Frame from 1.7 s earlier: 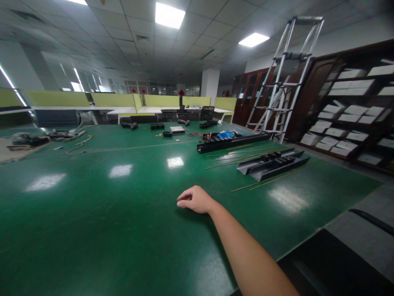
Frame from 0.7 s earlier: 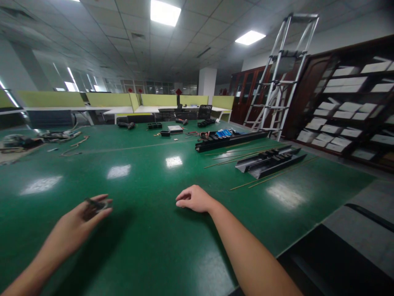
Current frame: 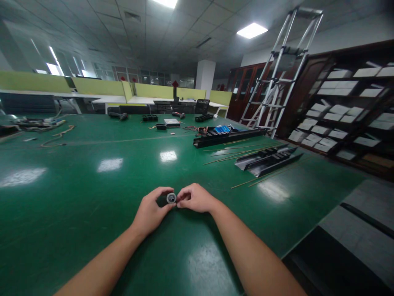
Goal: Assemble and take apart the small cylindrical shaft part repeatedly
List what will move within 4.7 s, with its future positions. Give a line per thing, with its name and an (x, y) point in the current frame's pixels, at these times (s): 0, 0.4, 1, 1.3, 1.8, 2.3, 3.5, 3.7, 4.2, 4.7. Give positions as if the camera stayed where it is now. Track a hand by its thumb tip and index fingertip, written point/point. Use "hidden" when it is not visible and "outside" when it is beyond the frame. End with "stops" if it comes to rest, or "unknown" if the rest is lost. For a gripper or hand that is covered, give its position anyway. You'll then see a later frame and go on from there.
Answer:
small cylindrical metal shaft part: (171, 198) (170, 201) (172, 199) (170, 191) (170, 190) (171, 193) (176, 199) stops

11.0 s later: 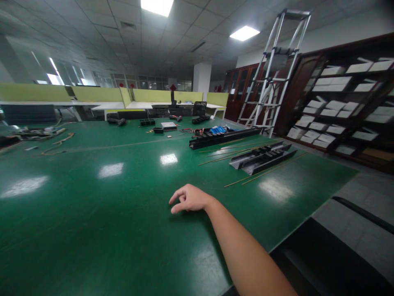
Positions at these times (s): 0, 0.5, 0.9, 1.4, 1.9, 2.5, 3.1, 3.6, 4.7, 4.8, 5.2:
small cylindrical metal shaft part: hidden hidden hidden (162, 201) (163, 206) (162, 198) (165, 193) (167, 196) stops
right hand: (172, 215)/(170, 206) (172, 215)/(170, 206) (171, 215)/(170, 206) (179, 210)/(178, 207) (174, 212)/(174, 207) (175, 212)/(173, 206) (175, 211)/(173, 205) (173, 209)/(171, 199) (171, 203)/(170, 200) stops

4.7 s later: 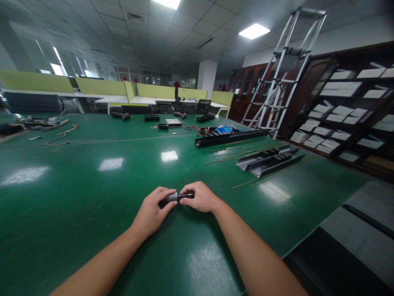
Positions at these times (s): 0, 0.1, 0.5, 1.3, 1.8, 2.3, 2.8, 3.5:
right hand: (181, 202)/(180, 199) (182, 202)/(180, 199) (181, 201)/(180, 198) (183, 201)/(181, 198) (184, 201)/(182, 198) (184, 200)/(184, 197) (186, 200)/(185, 196) (187, 199)/(187, 195)

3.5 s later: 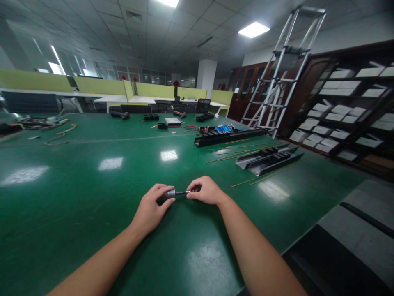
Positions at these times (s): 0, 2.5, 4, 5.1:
left hand: (174, 198)/(176, 189) (156, 209)/(162, 194) unknown
right hand: (187, 197)/(187, 193) (184, 207)/(185, 205) (184, 206)/(181, 201) (185, 206)/(181, 199)

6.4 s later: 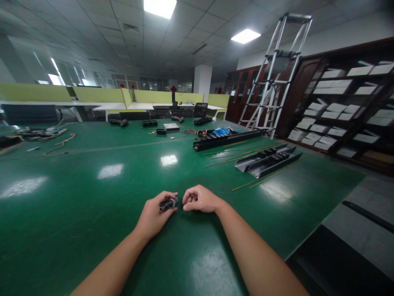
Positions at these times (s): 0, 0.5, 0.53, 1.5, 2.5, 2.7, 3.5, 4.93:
small cylindrical metal shaft part: (169, 204) (170, 199) (170, 199) (168, 196) (166, 190) (166, 190) (175, 198) (176, 199)
left hand: (175, 208)/(177, 199) (178, 205)/(176, 196) (178, 205)/(176, 196) (179, 203)/(174, 199) (172, 194)/(171, 198) (171, 193)/(171, 198) (176, 203)/(172, 194) (176, 205)/(173, 196)

